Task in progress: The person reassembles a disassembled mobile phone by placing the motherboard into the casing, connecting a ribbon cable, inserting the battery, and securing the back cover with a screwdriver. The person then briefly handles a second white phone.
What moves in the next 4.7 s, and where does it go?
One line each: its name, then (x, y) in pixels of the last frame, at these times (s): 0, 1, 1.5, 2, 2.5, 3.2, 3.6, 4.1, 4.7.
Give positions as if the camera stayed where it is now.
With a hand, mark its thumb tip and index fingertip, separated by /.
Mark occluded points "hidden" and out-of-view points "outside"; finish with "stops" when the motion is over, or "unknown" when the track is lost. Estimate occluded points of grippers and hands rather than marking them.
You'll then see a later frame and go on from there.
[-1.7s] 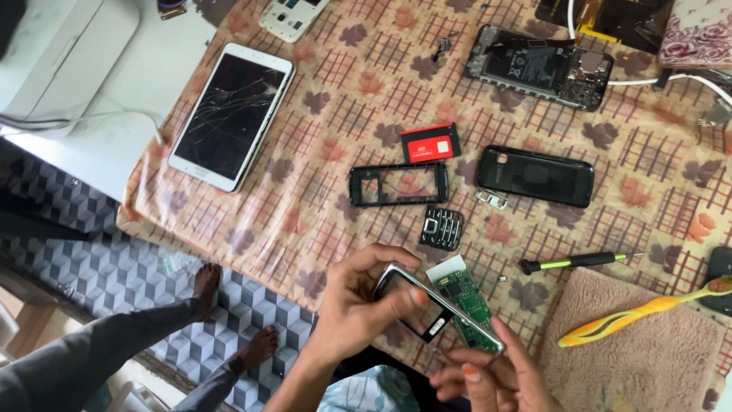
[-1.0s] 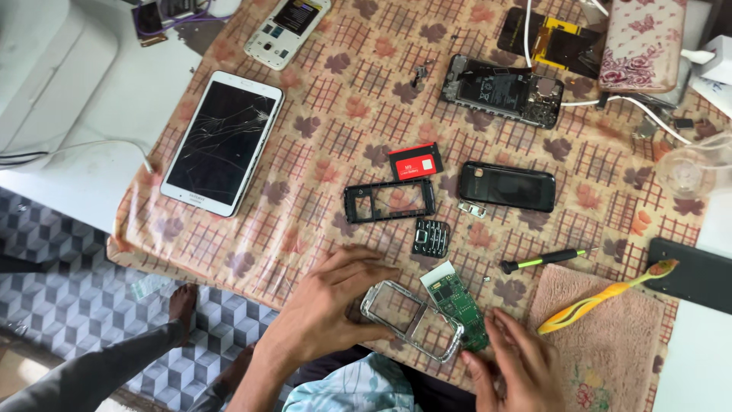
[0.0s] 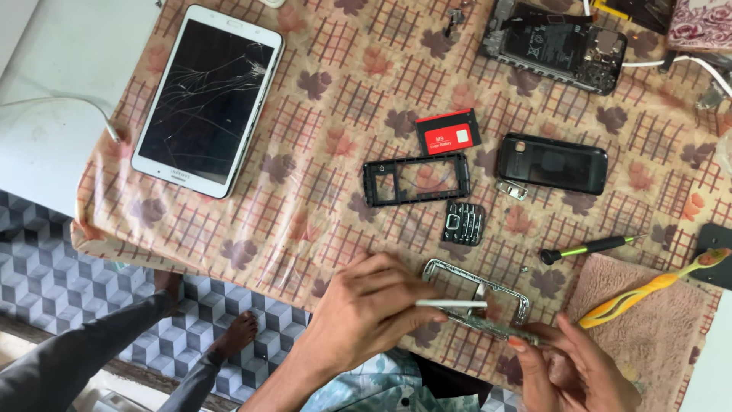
green phone motherboard: (478, 318) (476, 302) (488, 310) (479, 310) (478, 309) (483, 311) (488, 319) (491, 310) (484, 309)
left hand: (441, 325)/(443, 289) (457, 316)/(455, 258) (448, 306)/(454, 246) (450, 324)/(453, 252) (452, 326)/(452, 253) (447, 317)/(457, 245) (445, 320)/(454, 235) (455, 311)/(454, 229) (451, 318)/(452, 229)
right hand: (529, 345)/(565, 316) (504, 337)/(519, 309) (519, 344)/(534, 326) (512, 348)/(524, 325) (513, 343)/(519, 312) (518, 350)/(525, 318) (534, 351)/(538, 322) (524, 347)/(539, 315) (515, 341)/(522, 316)

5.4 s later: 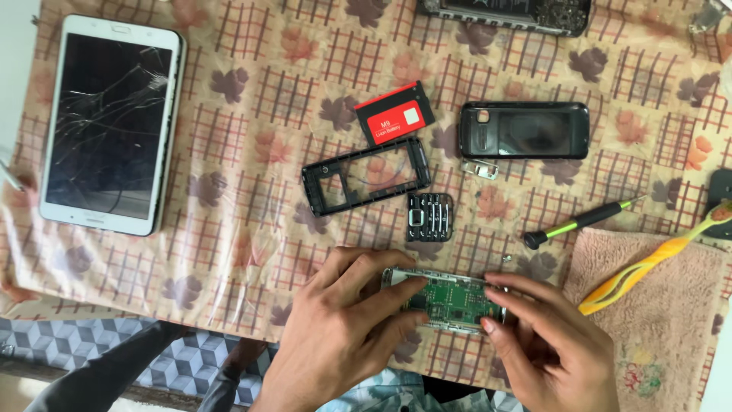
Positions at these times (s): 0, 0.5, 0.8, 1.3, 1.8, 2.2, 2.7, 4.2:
silver phone front casing: (446, 300) (441, 311) (433, 319) (413, 369) outside (388, 385) (442, 331) (457, 314)
green phone motherboard: (450, 300) (447, 308) (443, 310) (442, 335) (436, 332) (437, 310) (425, 295) (432, 294)
black phone keypad: (429, 216) (429, 216) (429, 216) (429, 216) (439, 228) (490, 369) (478, 304) (486, 308)
left hand: (420, 318)/(420, 281) (421, 330)/(424, 285) (425, 350)/(418, 286) (422, 362)/(422, 294) (415, 357)/(408, 290) (425, 343)/(406, 274) (412, 328)/(406, 262) (417, 323)/(409, 261)
right hand: (491, 326)/(494, 292) (484, 333)/(486, 296) (471, 339)/(485, 295) (489, 318)/(500, 293) (435, 267)/(434, 207) (477, 387)/(480, 362) (497, 332)/(477, 313) (518, 335)/(497, 309)

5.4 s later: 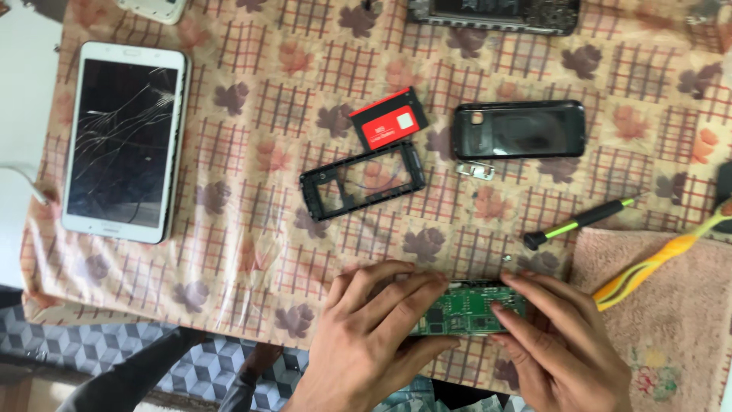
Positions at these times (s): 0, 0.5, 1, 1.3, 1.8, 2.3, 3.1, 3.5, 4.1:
left hand: (451, 343)/(439, 280) (427, 352)/(418, 260) (418, 356)/(409, 256) (415, 354)/(410, 255) (391, 343)/(415, 257) (399, 331)/(416, 259) (454, 340)/(441, 304) (452, 336)/(439, 301) (452, 337)/(439, 297)
right hand: (493, 337)/(494, 307) (509, 331)/(505, 308) (509, 330)/(496, 313) (506, 332)/(491, 310) (503, 330)/(491, 309) (494, 330)/(487, 306) (492, 330)/(492, 295) (492, 330)/(494, 298) (486, 331)/(502, 282)

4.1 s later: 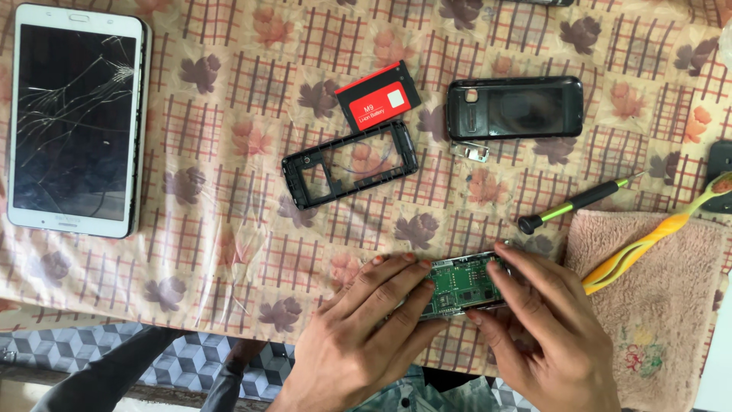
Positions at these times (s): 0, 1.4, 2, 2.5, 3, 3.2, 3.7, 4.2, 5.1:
silver phone front casing: (453, 286) (444, 309) (443, 309) (443, 308) (444, 307) (443, 307) (442, 308) (443, 312) (448, 303)
green phone motherboard: (455, 286) (447, 309) (445, 309) (445, 309) (446, 307) (446, 307) (445, 307) (448, 311) (452, 302)
left hand: (439, 324)/(426, 284) (419, 324)/(410, 274) (415, 318)/(404, 268) (418, 314)/(409, 264) (414, 311)/(414, 273) (415, 309)/(417, 276) (412, 307)/(413, 271) (417, 317)/(413, 268) (418, 308)/(401, 265)
right hand: (472, 314)/(489, 264) (494, 316)/(512, 274) (492, 313)/(505, 271) (491, 311)/(503, 272) (491, 307)/(504, 269) (491, 304)/(505, 271) (490, 304)/(504, 273) (490, 310)/(501, 274) (495, 306)/(508, 276)

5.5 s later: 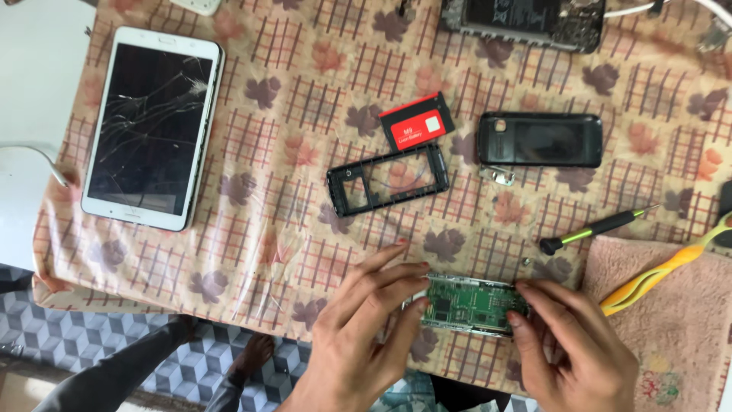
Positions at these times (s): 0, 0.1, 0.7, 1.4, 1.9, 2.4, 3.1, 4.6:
green phone motherboard: (467, 304) (465, 304) (466, 289) stops
small silver metal piece: (496, 175) (496, 175) (493, 166) (499, 161) (531, 317) (525, 314) (506, 329) (521, 323)
left hand: (425, 302)/(421, 281) (403, 285)/(409, 258) (461, 211)/(512, 166) (499, 185)/(575, 154) (520, 340)/(528, 246) (509, 327)/(486, 255) (477, 311)/(461, 316) (503, 326)/(474, 309)
right hand: (516, 313)/(527, 283) (515, 314)/(526, 285) (535, 308)/(593, 255) (527, 308)/(543, 270) (568, 330)/(588, 303) (553, 323)/(549, 305) (529, 328)/(528, 320) (542, 334)/(622, 294)

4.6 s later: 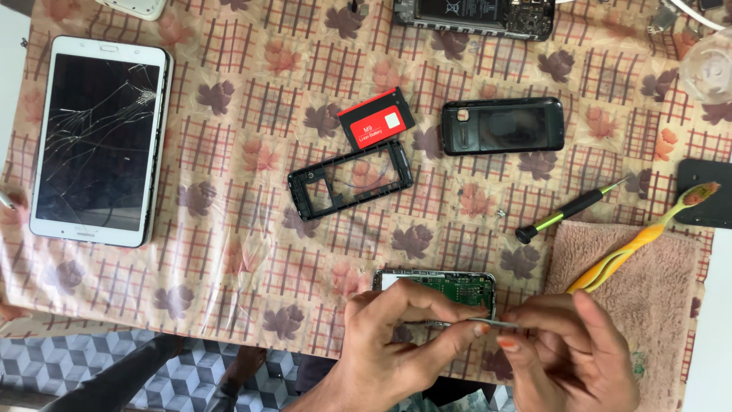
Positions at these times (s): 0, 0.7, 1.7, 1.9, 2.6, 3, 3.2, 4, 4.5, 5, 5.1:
small silver metal piece: (494, 324) (498, 329) (476, 326) (479, 331) (492, 332) (478, 343) (536, 327) (493, 300) (502, 307) (498, 314) (491, 315)
left hand: (474, 327)/(443, 311) (468, 365)/(467, 349) (465, 332)/(446, 264) (467, 336)/(449, 278) (466, 336)/(441, 277) (451, 337)/(431, 284) (396, 317)/(366, 271) (438, 329)/(448, 268) (441, 338)/(445, 259) (415, 333)/(423, 259) (430, 338)/(435, 271)
right hand: (514, 333)/(586, 287) (513, 323)/(520, 312) (494, 324)/(506, 309) (494, 327)/(504, 313) (510, 330)/(530, 298) (504, 348)/(517, 316) (563, 337)/(568, 326) (503, 310)/(507, 285) (520, 314)/(528, 301) (514, 317)/(521, 303) (508, 320)/(512, 308)

